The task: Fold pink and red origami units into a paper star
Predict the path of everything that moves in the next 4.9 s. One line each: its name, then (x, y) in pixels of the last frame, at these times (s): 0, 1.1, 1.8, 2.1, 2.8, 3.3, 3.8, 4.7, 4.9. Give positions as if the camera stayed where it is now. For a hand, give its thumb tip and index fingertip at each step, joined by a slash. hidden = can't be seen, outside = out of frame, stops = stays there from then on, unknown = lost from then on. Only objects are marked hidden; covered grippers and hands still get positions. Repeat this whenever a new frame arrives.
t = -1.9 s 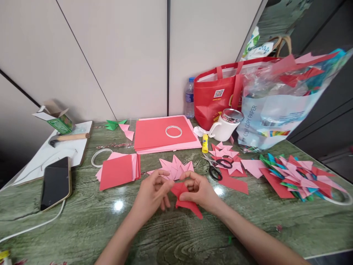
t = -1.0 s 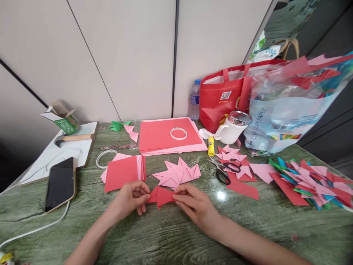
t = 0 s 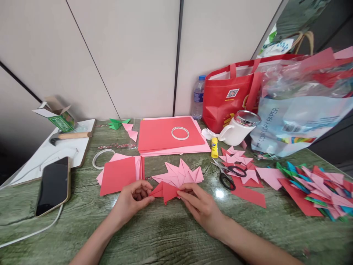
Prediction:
red folded origami unit: (165, 191) (165, 209) (166, 212) stops
pink folded origami unit: (194, 175) (189, 181) (191, 178) stops
left hand: (156, 197)/(152, 192) (162, 203)/(154, 201) (170, 186)/(175, 172) (177, 187)/(182, 170) (177, 188)/(183, 177) (178, 189)/(184, 178) (176, 189)/(188, 173) (175, 188)/(184, 169) (175, 188)/(184, 168)
right hand: (186, 198)/(175, 193) (191, 179)/(181, 177) (196, 185)/(193, 177) (194, 184)/(193, 177) (194, 182)/(189, 173) (193, 181)/(188, 173) (194, 180)/(188, 171) stops

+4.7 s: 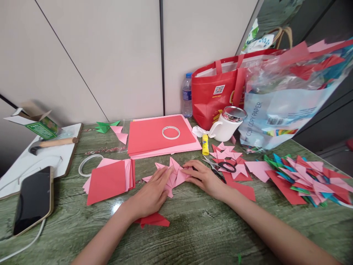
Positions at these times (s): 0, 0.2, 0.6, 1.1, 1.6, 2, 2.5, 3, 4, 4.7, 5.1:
left hand: (166, 191)/(175, 170) (166, 191)/(174, 169) (167, 191)/(174, 170) (167, 191)/(176, 174) (168, 191)/(177, 175) (167, 191)/(179, 176) stops

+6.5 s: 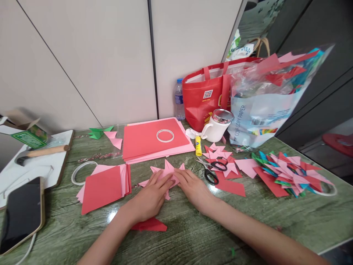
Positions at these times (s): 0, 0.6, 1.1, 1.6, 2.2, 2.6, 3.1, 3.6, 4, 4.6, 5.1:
red folded origami unit: (151, 225) (151, 225) (151, 225) (151, 225) (151, 225) (151, 225) (151, 225) (151, 225) (151, 225) (151, 221) (155, 209)
pink origami star: (167, 174) (167, 174) (168, 174) (168, 174) (167, 173) (166, 176) (165, 179) (165, 178) (162, 182) stops
left hand: (162, 195)/(177, 182) (163, 195)/(177, 181) (163, 195)/(177, 181) (164, 195)/(177, 181) (163, 195)/(178, 182) (167, 195)/(173, 194) (167, 195)/(169, 178) (169, 197)/(169, 179) (142, 195)/(140, 187) (138, 247)/(150, 230) (147, 236)/(156, 225)
right hand: (181, 182)/(173, 174) (181, 185)/(172, 175) (182, 183)/(174, 178) (182, 185)/(173, 177) (181, 180)/(174, 178) (176, 184)/(170, 180) (168, 189)/(169, 181) (167, 192)/(163, 178) (166, 193)/(163, 180) stops

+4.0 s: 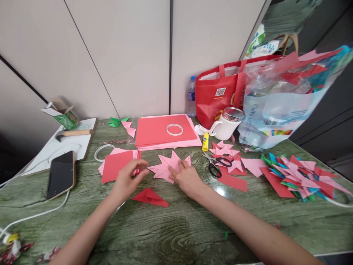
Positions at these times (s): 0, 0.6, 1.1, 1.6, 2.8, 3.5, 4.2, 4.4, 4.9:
red folded origami unit: (150, 197) (155, 195) (159, 186) stops
left hand: (149, 172)/(148, 166) (143, 210)/(153, 201) (151, 203)/(159, 198) (153, 198)/(159, 195) (150, 193)/(154, 191) (150, 192)/(153, 192) (152, 191)/(156, 192) stops

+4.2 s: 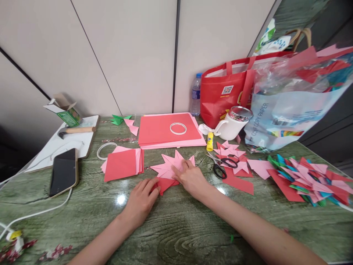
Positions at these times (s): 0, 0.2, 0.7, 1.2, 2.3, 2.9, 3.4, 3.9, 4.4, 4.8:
red folded origami unit: (165, 185) (165, 185) (164, 185) (161, 183) (166, 185) (165, 185) (166, 185) (163, 190) (148, 208) (160, 216)
left hand: (155, 191)/(159, 191) (155, 192)/(159, 192) (153, 191)/(159, 189) (154, 188)/(156, 181) (150, 191)/(162, 182) (150, 195)/(160, 185) (151, 195)/(160, 184) (154, 194)/(151, 185) (152, 190)/(150, 186) (160, 205)/(158, 192)

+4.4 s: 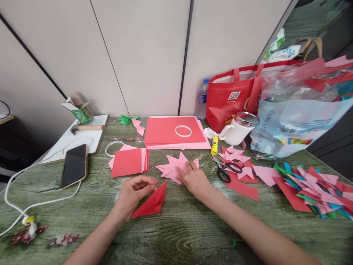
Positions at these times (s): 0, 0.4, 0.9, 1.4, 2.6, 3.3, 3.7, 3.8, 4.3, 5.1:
red folded origami unit: (153, 203) (164, 212) (158, 196) (156, 199) (154, 204) (154, 198) (153, 200) (154, 199) (163, 195) (159, 187)
left hand: (157, 186)/(155, 183) (164, 202)/(162, 189) (162, 186)/(158, 177) (158, 194)/(159, 185) (148, 205)/(158, 190) (159, 202)/(150, 199) (159, 199)/(141, 194) (160, 200)/(145, 196) (163, 192)/(160, 187) (162, 184)/(156, 184)

